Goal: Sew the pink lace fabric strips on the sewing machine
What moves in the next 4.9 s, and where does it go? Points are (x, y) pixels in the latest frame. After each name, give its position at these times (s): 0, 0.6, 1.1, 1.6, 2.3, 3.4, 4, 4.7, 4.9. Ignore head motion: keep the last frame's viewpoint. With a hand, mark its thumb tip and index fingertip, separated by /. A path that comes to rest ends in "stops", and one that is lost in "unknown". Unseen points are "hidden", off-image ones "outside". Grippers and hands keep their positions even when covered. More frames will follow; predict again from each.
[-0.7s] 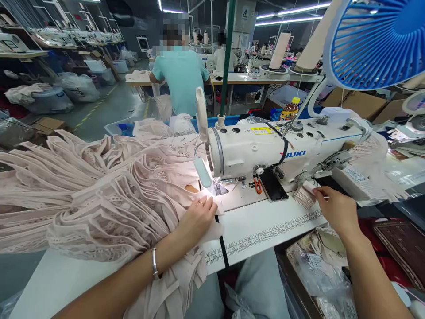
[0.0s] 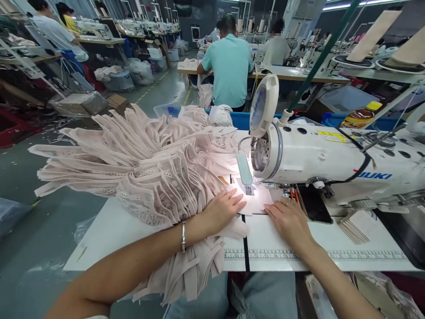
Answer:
pink lace fabric strip: (238, 197) (239, 193) (238, 191) (239, 191) (240, 194) (237, 188) (233, 182) stops
small pink fabric patch: (262, 198) (255, 203) stops
left hand: (236, 206)/(244, 203) (244, 208)/(246, 203) (243, 206)/(250, 203) (244, 209)/(250, 204) (255, 215)/(253, 204) (249, 208)/(251, 200) (239, 197)/(240, 204) (243, 198)/(246, 196) (244, 199)/(244, 202)
right hand: (269, 207)/(266, 211) (262, 202)/(262, 207) (256, 193)/(258, 199) (256, 194)/(255, 198) (263, 200)/(249, 193) (263, 198)/(250, 192) (266, 199)/(251, 195) (268, 198)/(254, 195) (267, 198)/(254, 199)

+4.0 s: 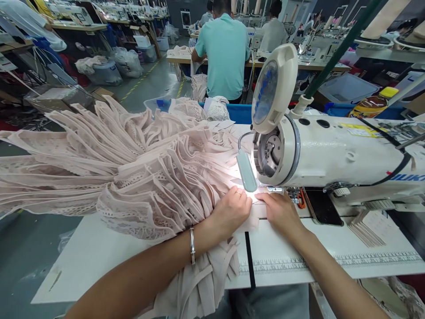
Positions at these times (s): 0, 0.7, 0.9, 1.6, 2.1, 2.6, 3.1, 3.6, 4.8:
pink lace fabric strip: (232, 183) (231, 181) (231, 182) (231, 181) (232, 178) (231, 175) (231, 174) (231, 175) (229, 168)
left hand: (241, 200)/(242, 208) (245, 201)/(248, 199) (246, 203)/(246, 205) (245, 204)/(245, 208) (242, 202)/(248, 203) (244, 200)/(247, 198) (246, 203)/(244, 196) (241, 197)/(241, 201) (244, 194)/(244, 195)
right hand: (269, 200)/(253, 196) (272, 200)/(257, 197) (272, 201)/(257, 201) (267, 205)/(254, 209) (266, 205)/(252, 205) (267, 203)/(251, 197) (269, 204)/(250, 193) (267, 198)/(257, 194) (270, 204)/(252, 192)

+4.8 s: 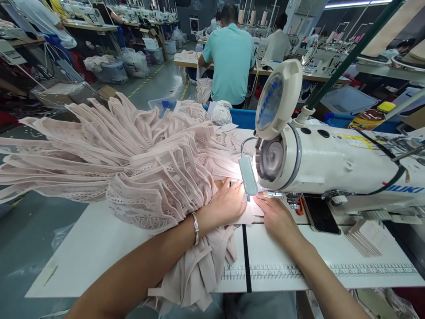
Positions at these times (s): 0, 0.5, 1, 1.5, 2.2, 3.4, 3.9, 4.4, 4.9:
pink lace fabric strip: hidden hidden hidden (227, 212) (234, 212) (235, 199) (240, 201) stops
small pink fabric patch: hidden hidden hidden hidden hidden (376, 234) (263, 209) (258, 214) (257, 213)
left hand: (244, 198)/(244, 198) (244, 198)/(244, 199) (247, 198)/(244, 195) (210, 220)/(211, 222) (222, 226)/(241, 212) (235, 210)/(237, 212) (236, 206)/(236, 208) (247, 221)/(246, 220) (246, 220)/(255, 211)
right hand: (269, 209)/(252, 196) (268, 208)/(251, 195) (266, 205)/(253, 197) (245, 221)/(241, 215) (304, 228)/(302, 232) (392, 235)/(386, 237) (273, 202)/(271, 201) (262, 205)/(262, 209) (260, 202)/(260, 207)

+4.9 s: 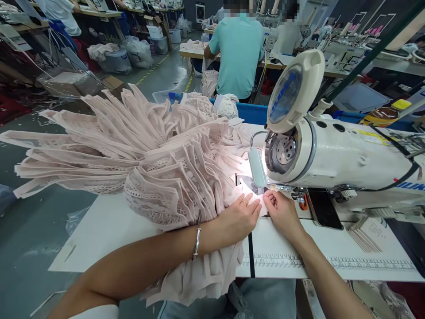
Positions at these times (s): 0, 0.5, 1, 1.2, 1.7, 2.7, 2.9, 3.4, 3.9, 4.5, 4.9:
pink lace fabric strip: (244, 192) (244, 191) (243, 192) (244, 194) (245, 192) (242, 187) (241, 187) (236, 177) stops
left hand: (251, 212)/(260, 204) (252, 213)/(259, 201) (248, 205)/(250, 210) (252, 209)/(254, 211) (253, 208)/(260, 201) (253, 204)/(256, 202) (252, 203)/(255, 203) (244, 195)/(245, 199) (250, 199)/(253, 202) (247, 198)/(248, 204) (245, 198)/(250, 202)
right hand: (265, 196)/(265, 201) (265, 196)/(264, 201) (264, 203)/(255, 196) (271, 203)/(254, 193) (273, 202)/(256, 190) (267, 198)/(255, 188) (269, 199)/(256, 190) (271, 200)/(256, 195) (276, 200)/(261, 198) (270, 205)/(256, 207) (271, 204)/(256, 203)

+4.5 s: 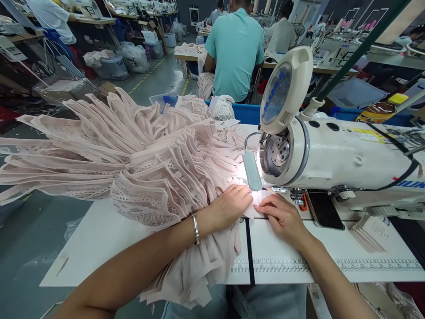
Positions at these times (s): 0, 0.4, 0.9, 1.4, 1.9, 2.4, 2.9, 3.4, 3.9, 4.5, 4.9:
pink lace fabric strip: (234, 180) (234, 179) (233, 175) (235, 178) (234, 178) (234, 169) (233, 169) (232, 169) (232, 169) (232, 168) hidden
left hand: (244, 201)/(246, 207) (242, 201)/(248, 205) (245, 197)/(251, 197) (242, 199)/(243, 207) (232, 197)/(237, 199) (236, 193)/(242, 188) (239, 191)/(242, 189) (237, 202)/(240, 205) (241, 205)/(243, 210) (238, 202)/(241, 207) (239, 203)/(243, 204)
right hand: (268, 207)/(254, 210) (269, 206)/(254, 206) (270, 204)/(253, 198) (271, 204)/(252, 192) (270, 201)/(256, 189) (273, 202)/(257, 191) (272, 203)/(256, 191) (269, 202)/(254, 189) (267, 200)/(255, 189) (270, 199)/(260, 194) (288, 191)/(298, 189)

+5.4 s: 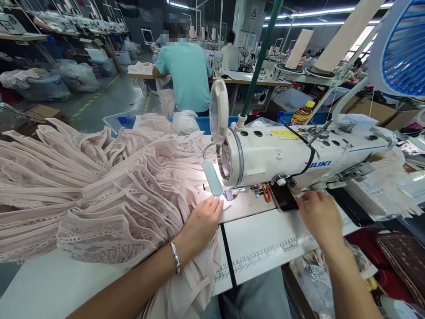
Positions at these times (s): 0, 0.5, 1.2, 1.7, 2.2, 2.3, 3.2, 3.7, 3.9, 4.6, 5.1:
pink lace fabric strip: (214, 201) (216, 208) (214, 204) (210, 200) (213, 203) (213, 203) (216, 203) (215, 201) (214, 201) (210, 198) (205, 190)
small pink fabric patch: hidden (315, 205) (233, 209) (226, 209) (231, 209) (231, 209) (234, 209) (233, 209) (233, 209) (233, 209) (227, 209)
left hand: (213, 212)/(222, 204) (220, 225)/(232, 216) (215, 219)/(224, 206) (214, 212)/(222, 203) (224, 221)/(229, 208) (224, 221)/(229, 208) (226, 216)/(230, 205) (224, 214)/(229, 205) (222, 213)/(229, 205) (220, 209)/(225, 206) (215, 203)/(216, 210)
right hand: (295, 196)/(298, 198) (322, 197)/(319, 195) (239, 207)/(242, 213) (231, 201)/(234, 206) (232, 200)/(233, 205) (232, 201)/(231, 205) (243, 201)/(226, 196) (241, 201)/(227, 196) (241, 200)/(226, 194) (243, 201)/(229, 198) (242, 201)/(227, 202)

